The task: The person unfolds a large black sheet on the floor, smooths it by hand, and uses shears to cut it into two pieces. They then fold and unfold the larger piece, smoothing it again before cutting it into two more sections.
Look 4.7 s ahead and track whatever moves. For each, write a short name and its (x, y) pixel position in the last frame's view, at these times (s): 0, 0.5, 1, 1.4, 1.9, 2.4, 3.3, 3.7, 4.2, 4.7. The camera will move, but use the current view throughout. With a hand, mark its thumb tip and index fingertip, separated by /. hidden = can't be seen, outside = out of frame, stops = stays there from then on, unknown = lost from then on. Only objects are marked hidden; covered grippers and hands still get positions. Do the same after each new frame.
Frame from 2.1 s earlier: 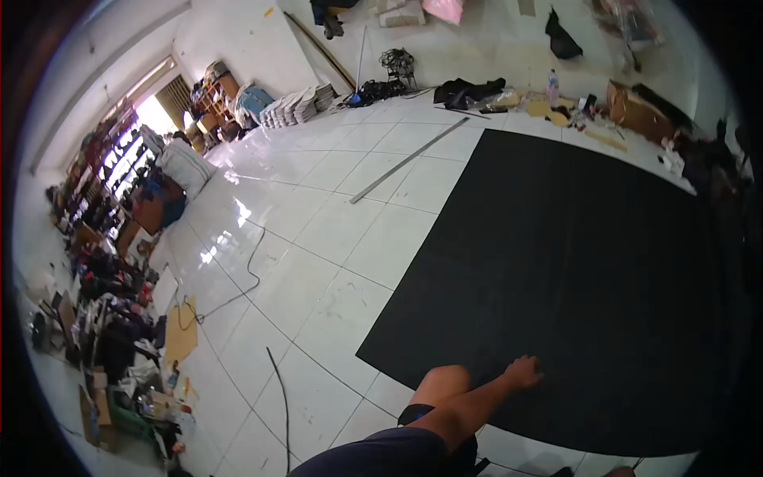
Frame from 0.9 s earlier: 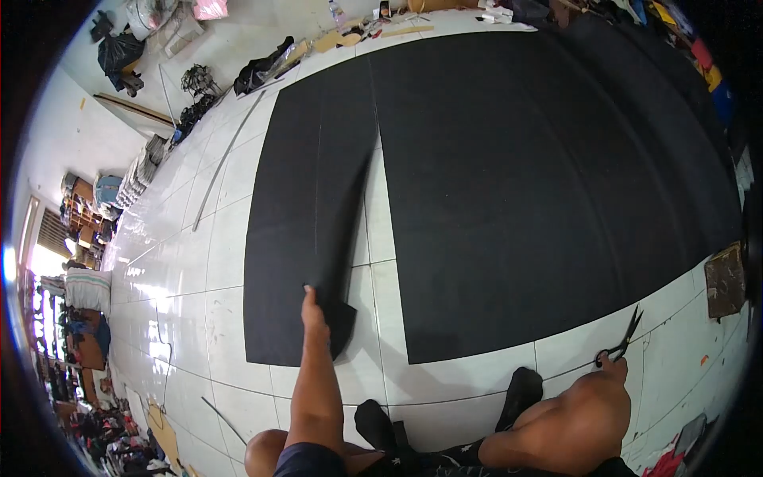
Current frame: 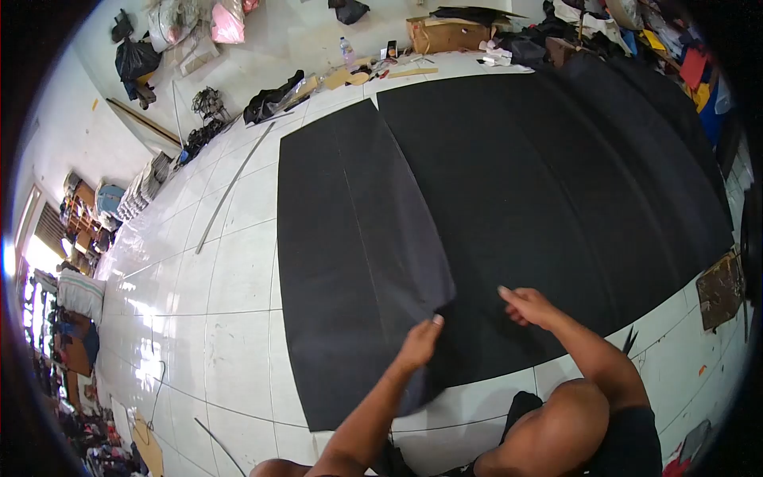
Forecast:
cut piece of black sheet: (360, 250) (422, 278) (450, 266) (471, 240) (498, 222) (502, 221) (481, 211) (481, 218) (487, 219) (472, 213)
left hand: (437, 318)/(436, 337) (390, 318)/(376, 319) (351, 328)/(341, 328) (370, 277)/(366, 278) (397, 260)/(391, 261) (404, 264)/(397, 276) (430, 351)/(405, 342) (425, 346)/(400, 344) (422, 352)/(408, 355) (421, 365)/(418, 369)
right hand: (503, 292)/(508, 304) (527, 335)/(532, 330) (549, 348)/(554, 353) (568, 277)/(570, 281) (586, 290)/(589, 296) (578, 262)/(585, 257) (477, 221)/(485, 201) (477, 224)/(485, 204) (482, 231)/(492, 212) unknown

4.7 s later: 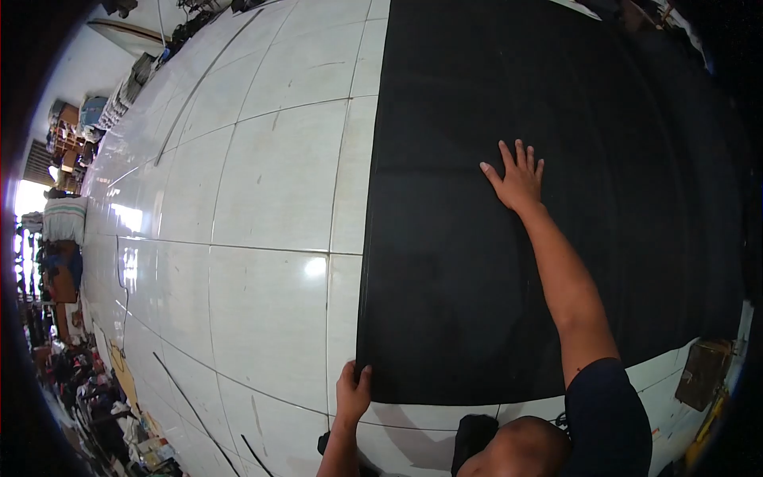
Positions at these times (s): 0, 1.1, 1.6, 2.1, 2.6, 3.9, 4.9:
cut piece of black sheet: (495, 185) (480, 258) (506, 258) (521, 277) (527, 248) (539, 240) (526, 204)
left hand: (368, 363)/(364, 362) (366, 385)/(357, 375) (366, 384)/(360, 379) (360, 383)/(357, 378) stops

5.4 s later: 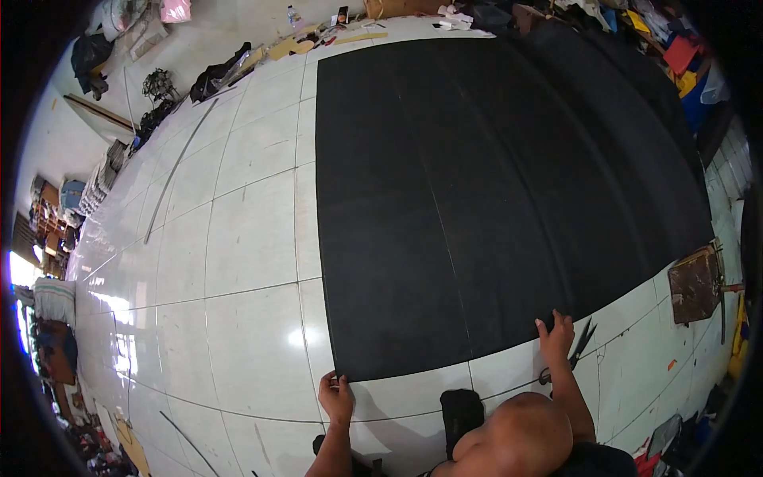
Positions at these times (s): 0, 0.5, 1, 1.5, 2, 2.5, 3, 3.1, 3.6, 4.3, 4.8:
cut piece of black sheet: (432, 203) (435, 210) (437, 207) (435, 205) (413, 178) (456, 234) (480, 243) (481, 243) (456, 236) (404, 245) (394, 220)
left hand: (343, 377)/(336, 373) (344, 378)/(335, 372) (382, 385)/(367, 354) (369, 383)/(371, 375) (231, 65)/(193, 63) (373, 344)/(351, 343) (378, 352)/(354, 344) (377, 356)/(357, 347) (342, 378)/(343, 379) (323, 419)/(331, 427) (332, 395)/(330, 391)
right hand: (540, 323)/(557, 312) (540, 321)/(556, 311) (548, 307)/(547, 297) (562, 315)/(557, 300) (584, 54)/(562, 52) (572, 256)/(591, 251) (561, 291)/(582, 292) (561, 297)/(588, 293) (538, 263)/(549, 258) (412, 290)/(411, 255) (399, 211)/(403, 182)

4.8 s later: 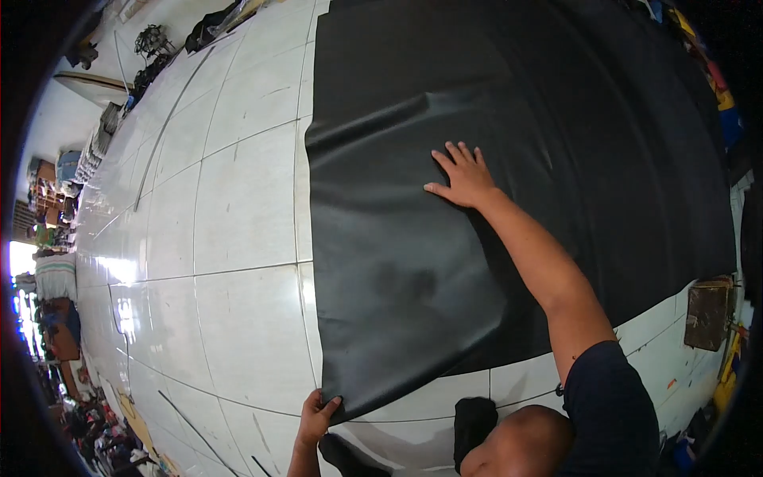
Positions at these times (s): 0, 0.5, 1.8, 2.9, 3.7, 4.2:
cut piece of black sheet: (423, 197) (421, 178) (410, 176) (453, 191) (449, 197) (448, 216)
left hand: (337, 399)/(335, 392) (339, 370)/(331, 359) (335, 351)/(315, 348) (307, 314)/(319, 310) (340, 332)/(340, 330) (343, 333)/(347, 334)
right hand: (429, 185)/(436, 148) (423, 152)/(440, 122) (398, 168)/(409, 135) (540, 223)/(540, 212) (533, 243)/(532, 240) (524, 264)/(523, 259)

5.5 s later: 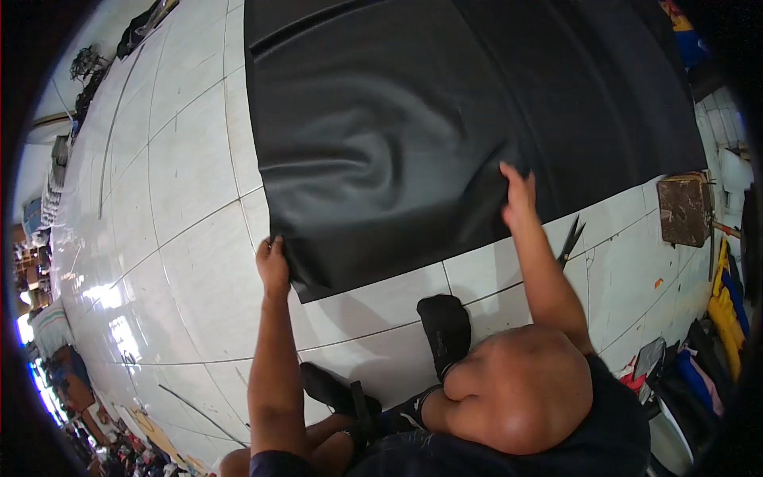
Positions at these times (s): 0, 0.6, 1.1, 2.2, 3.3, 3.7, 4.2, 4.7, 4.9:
cut piece of black sheet: (376, 113) (389, 119) (385, 133) (391, 134) (372, 99) (365, 99) (378, 119) (372, 94) (379, 92)
left hand: (278, 237)/(284, 238) (288, 238)/(287, 246) (291, 247)/(284, 251) (291, 261)/(282, 259) (304, 253)/(283, 244) (306, 176)/(285, 168) (331, 108)/(307, 96) stops
right hand: (502, 161)/(509, 158) (533, 181)/(539, 182) (527, 196)/(534, 198) (529, 203)/(536, 200) (534, 201)/(543, 189) (454, 148)/(462, 124) (450, 143)/(456, 118) (321, 7)/outside (306, 7)/outside

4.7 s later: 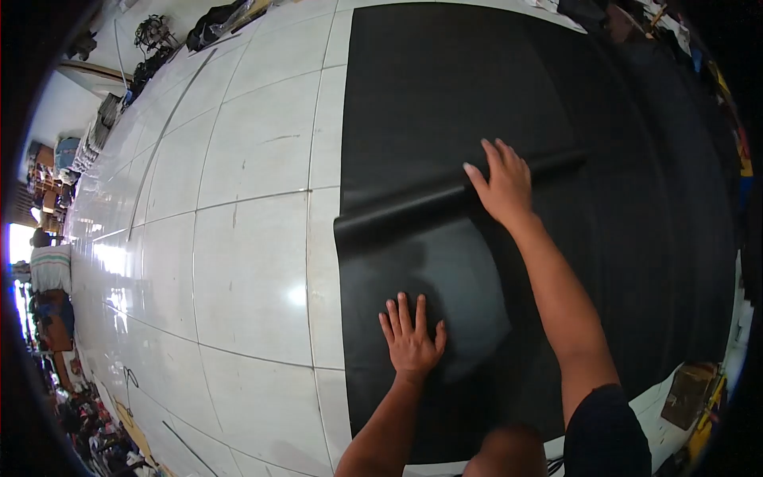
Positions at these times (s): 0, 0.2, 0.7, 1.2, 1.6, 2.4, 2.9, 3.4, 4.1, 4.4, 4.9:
cut piece of black sheet: (459, 221) (466, 218) (455, 208) (461, 222) (461, 222) (497, 326) (495, 299) (490, 296) (485, 305) (483, 318) (481, 322)
left hand: (440, 322)/(419, 296) (440, 320)/(419, 294) (440, 325)/(421, 299) (439, 324)/(420, 300) (436, 321)/(420, 296) (325, 388)/(309, 376) (355, 396)/(337, 392) (350, 394)/(341, 392) (346, 403)/(337, 393) (357, 437)/(341, 418) (352, 433)/(341, 416)
right hand: (472, 170)/(488, 144) (440, 132)/(462, 113) (433, 114)/(455, 95) (478, 125)/(490, 105) (625, 326)/(633, 313) (586, 339)/(597, 324) (587, 336)/(588, 336) (588, 334)/(589, 338) (586, 336)/(590, 339) (577, 371)/(585, 366) (574, 372)/(585, 362)

